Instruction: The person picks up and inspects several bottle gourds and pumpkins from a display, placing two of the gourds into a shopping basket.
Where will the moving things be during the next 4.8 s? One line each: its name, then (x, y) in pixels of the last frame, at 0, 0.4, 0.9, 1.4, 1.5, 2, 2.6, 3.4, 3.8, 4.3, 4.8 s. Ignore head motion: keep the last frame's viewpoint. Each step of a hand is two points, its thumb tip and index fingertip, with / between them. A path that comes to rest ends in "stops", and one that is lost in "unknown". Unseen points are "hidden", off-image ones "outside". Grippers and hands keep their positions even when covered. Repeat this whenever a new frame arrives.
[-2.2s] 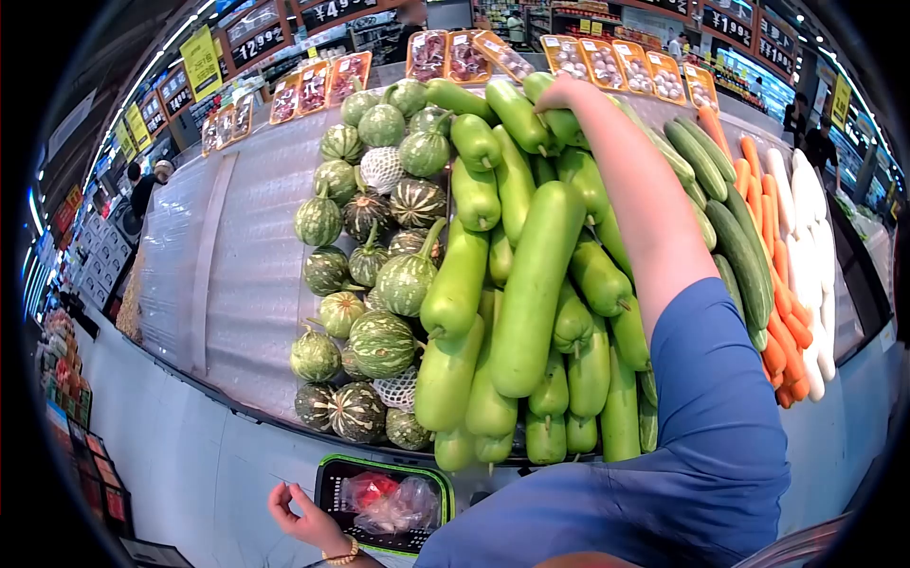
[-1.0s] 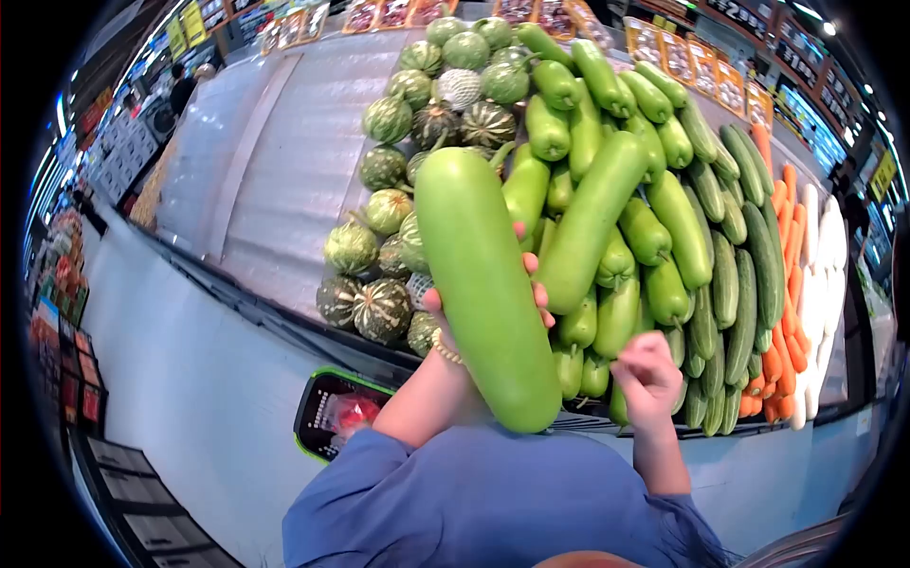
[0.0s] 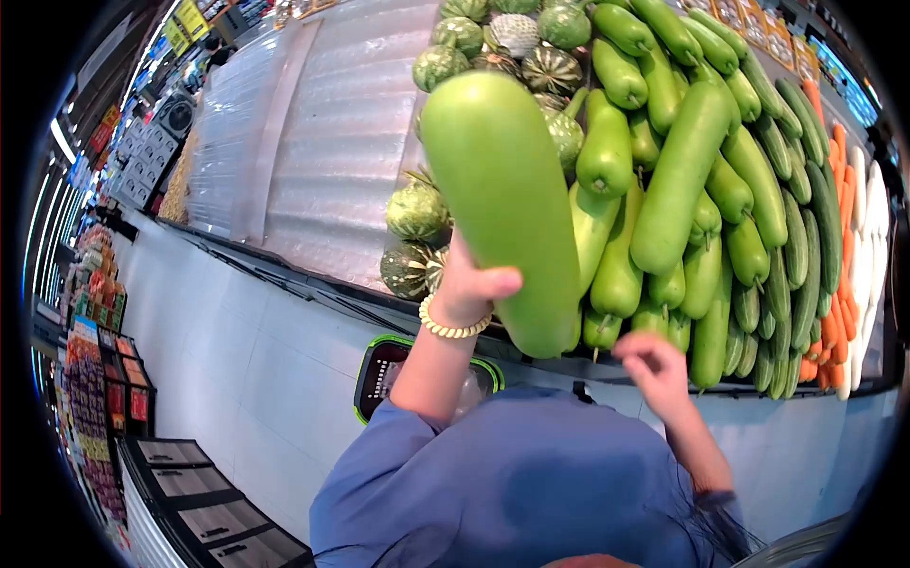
light green bottle gourd with a pale patch: (509, 210) (682, 255) (691, 264) (672, 271) (672, 267) (626, 250) (566, 265) (512, 155) (601, 175) (727, 209) (740, 216)
left hand: (520, 274)/(537, 189) (349, 225)/(549, 150) (490, 253)/(449, 148) (474, 335)/(514, 250) (467, 346)/(514, 273) (616, 287)/(603, 238) (478, 247)/(551, 193) (481, 233)/(480, 153) (634, 207)/(603, 151) (758, 241)/(721, 199) (730, 261)/(726, 196)
right hand: (620, 371)/(627, 351) (749, 311)/(648, 238) (758, 307)/(660, 237) (742, 285)/(646, 241) (739, 289)/(645, 243) (627, 329)/(658, 237) (695, 407)/(682, 325) (709, 353)/(719, 379) (734, 326)/(745, 347) (742, 291)/(787, 213) (801, 277)/(727, 244)

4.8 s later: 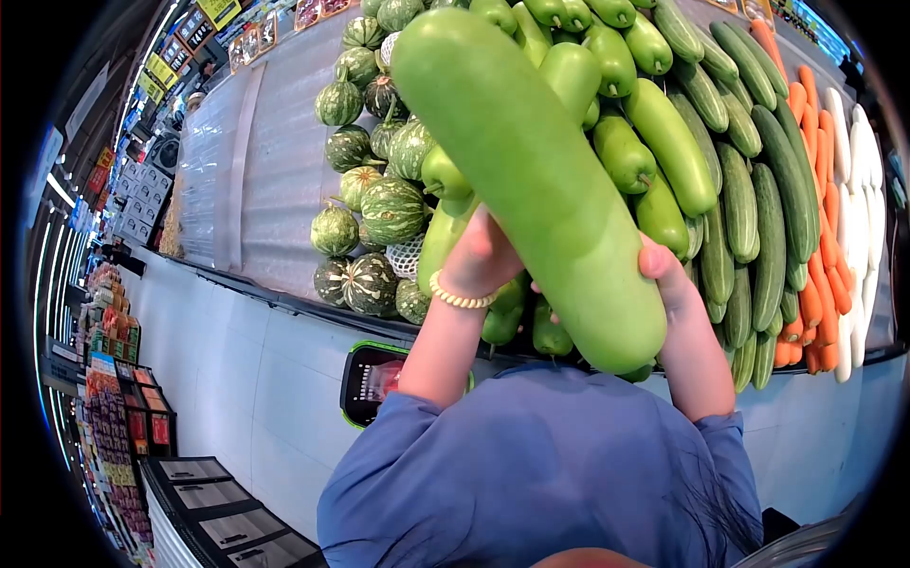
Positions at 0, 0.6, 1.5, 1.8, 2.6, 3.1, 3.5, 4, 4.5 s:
light green bottle gourd with a pale patch: (533, 192) (418, 187) (398, 219) (386, 199) (406, 216) (391, 252) (457, 118) (653, 191) (673, 191)
left hand: (475, 252)/(545, 169) (375, 236)/(416, 162) (385, 218)/(433, 178) (368, 207)/(424, 163) (388, 192)/(403, 155) (370, 189)/(354, 182) (353, 112)/(430, 67) (629, 169)/(649, 127) (656, 257)/(691, 276)
right hand: (646, 254)/(552, 225) (675, 221)/(631, 203) (481, 401)/(463, 295) (484, 354)/(496, 247) (504, 325)/(513, 239) (463, 356)/(480, 277) (535, 282)/(587, 159) (700, 118)/(617, 80) (711, 147)/(616, 112)

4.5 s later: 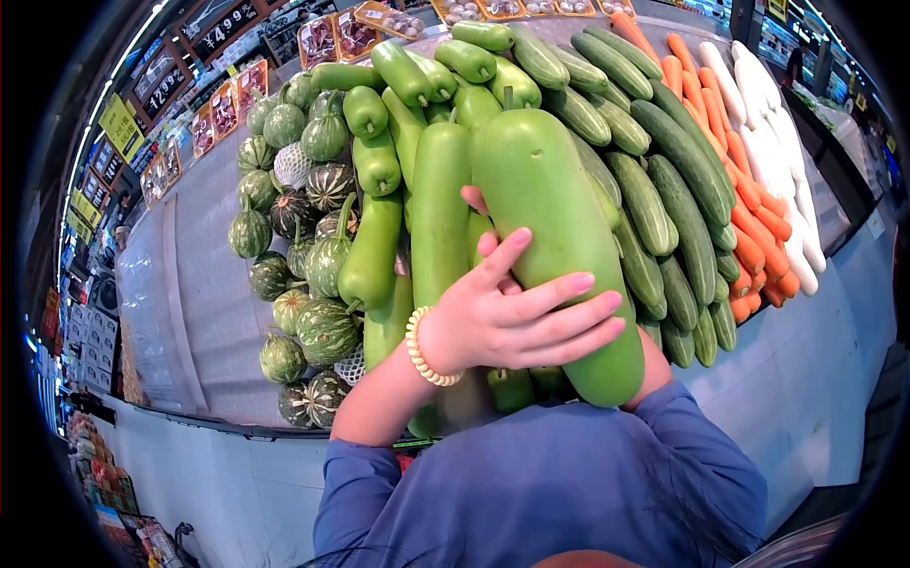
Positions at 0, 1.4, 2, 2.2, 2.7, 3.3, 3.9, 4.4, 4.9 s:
light green bottle gourd with a pale patch: (559, 248) (439, 42) (427, 61) hidden hidden hidden hidden hidden hidden
short light green bottle gourd: (607, 199) (607, 199) (607, 199) (607, 199) (561, 173) (565, 262) (357, 284) (326, 430) (377, 536)
left hand: (562, 315)/(600, 318) (277, 489)/(255, 481) (287, 446)/(271, 437) (287, 453)/(272, 445) (298, 415)/(290, 404) (409, 375)/(420, 355) (344, 389)/(349, 315) (315, 512)/(332, 427) outside/(347, 532)
right hand: (588, 183)/(484, 196) (418, 50)/(422, 29) (414, 53)/(411, 34) (485, 75)/(480, 43) (552, 199)/(545, 139) (548, 303)/(542, 208) (540, 437)/(510, 414) (602, 439)/(599, 433) (619, 450)/(618, 450)

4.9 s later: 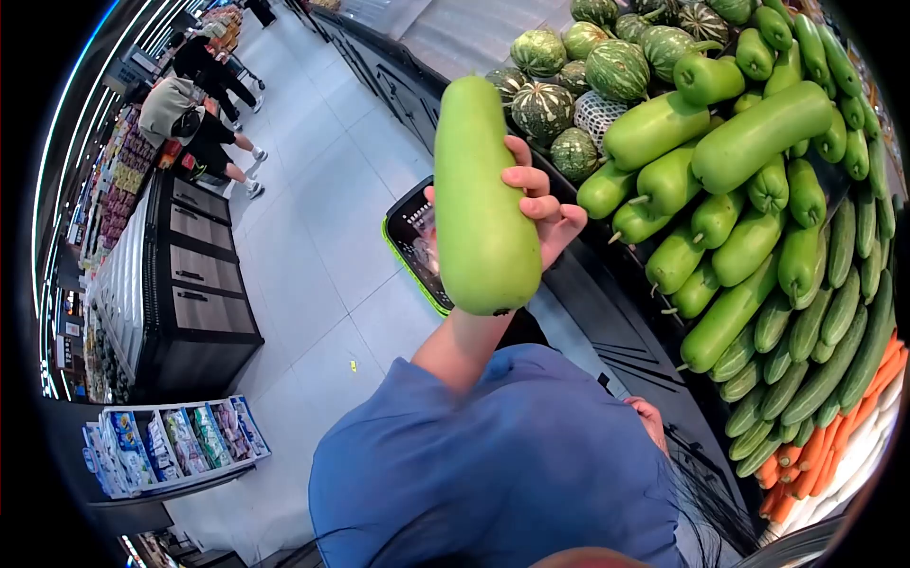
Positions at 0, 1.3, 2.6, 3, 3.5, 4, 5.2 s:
short light green bottle gourd: (483, 199) (498, 35) (532, 28) (530, 23) outside (625, 148) (731, 310)
left hand: (428, 192)/(509, 142) (488, 13)/(529, 9) (547, 27)/(534, 20) (547, 29)/(532, 16) outside (638, 155)/(686, 117) (748, 291)/(789, 282)
right hand: (624, 417)/(625, 416) (679, 252)/(677, 250) (652, 227)/(651, 230) (674, 240)/(673, 233) (716, 236)/(715, 223) (723, 286)/(744, 210) (765, 401)/(772, 335)

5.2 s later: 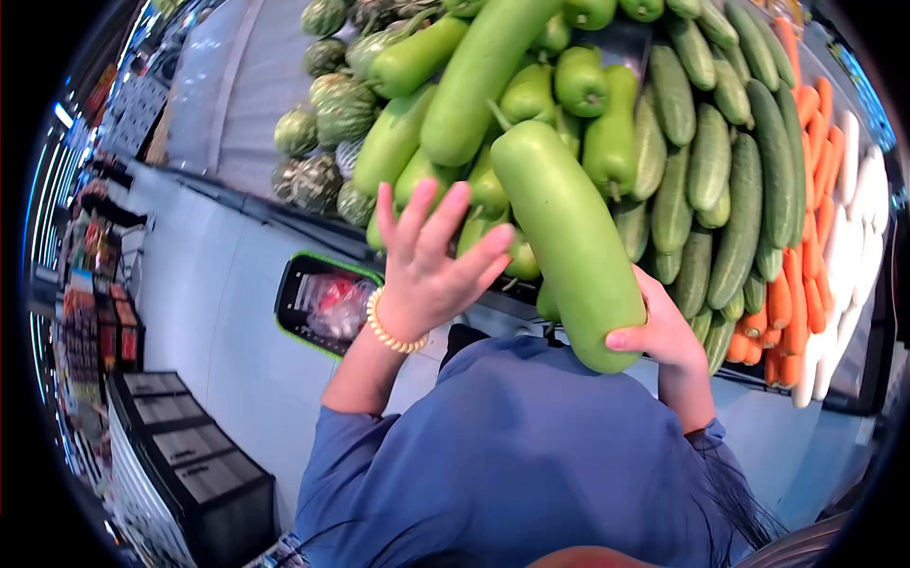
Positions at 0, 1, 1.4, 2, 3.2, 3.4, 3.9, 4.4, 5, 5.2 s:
short light green bottle gourd: (572, 244) (343, 329) (365, 315) (372, 314) hidden hidden hidden hidden hidden hidden
left hand: (502, 251)/(512, 224) (350, 331)/(348, 340) (372, 324)/(362, 328) (374, 335)/(374, 339) (309, 308)/(314, 293) (328, 194)/(315, 149) (368, 85)/(360, 67) (363, 69)/(355, 79) (501, 75)/(472, 32) (476, 68)/(484, 47)
right hand: (601, 346)/(589, 262) (404, 334)/(397, 314) (414, 352)/(414, 342) (440, 358)/(442, 352) (414, 292)/(398, 256) (576, 273)/(585, 243) (627, 238)/(629, 221) (620, 237)/(616, 225) (536, 223)/(532, 207) (513, 200)/(511, 183)

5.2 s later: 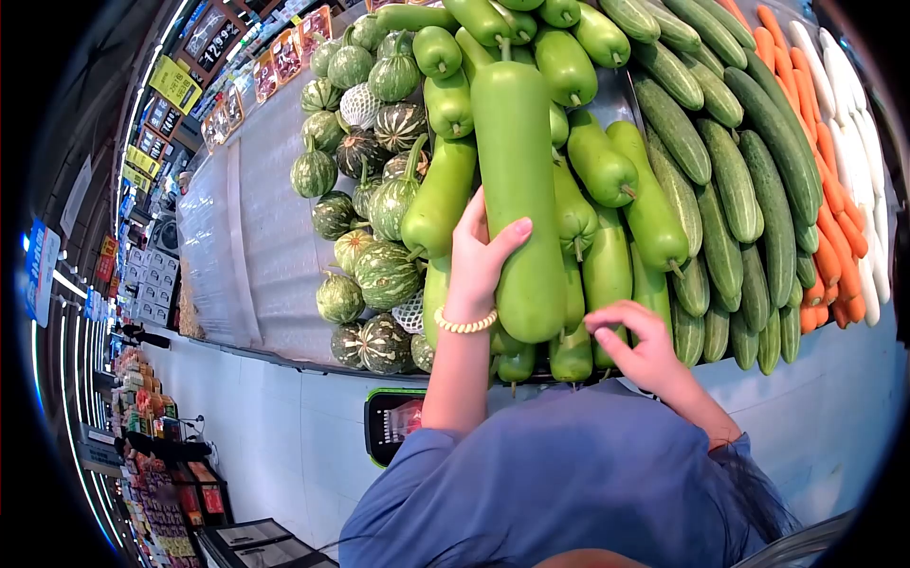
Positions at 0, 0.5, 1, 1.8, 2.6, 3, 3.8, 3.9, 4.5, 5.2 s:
long green bottle gourd: (519, 199) (495, 184) (455, 237) (456, 273) (534, 271) (549, 238) (555, 200) (559, 197) (558, 193) (452, 249)
left hand: (525, 220)/(512, 182) (394, 219)/(439, 155) (332, 251)/(378, 157) (323, 326)/(409, 161) (382, 341)/(549, 196) (419, 102)/(499, 88) (469, 111)/(527, 109) (471, 110)/(527, 109) (474, 111)/(529, 110) (313, 154)/(383, 91)
right hand: (602, 329)/(593, 314) (553, 307)/(579, 224) (575, 345)/(582, 234) (603, 355)/(537, 323) (612, 382)/(598, 278) (635, 265)/(519, 321) (621, 210)/(492, 246) (622, 208)/(494, 248) (622, 202)/(500, 239) (546, 311)/(479, 318)

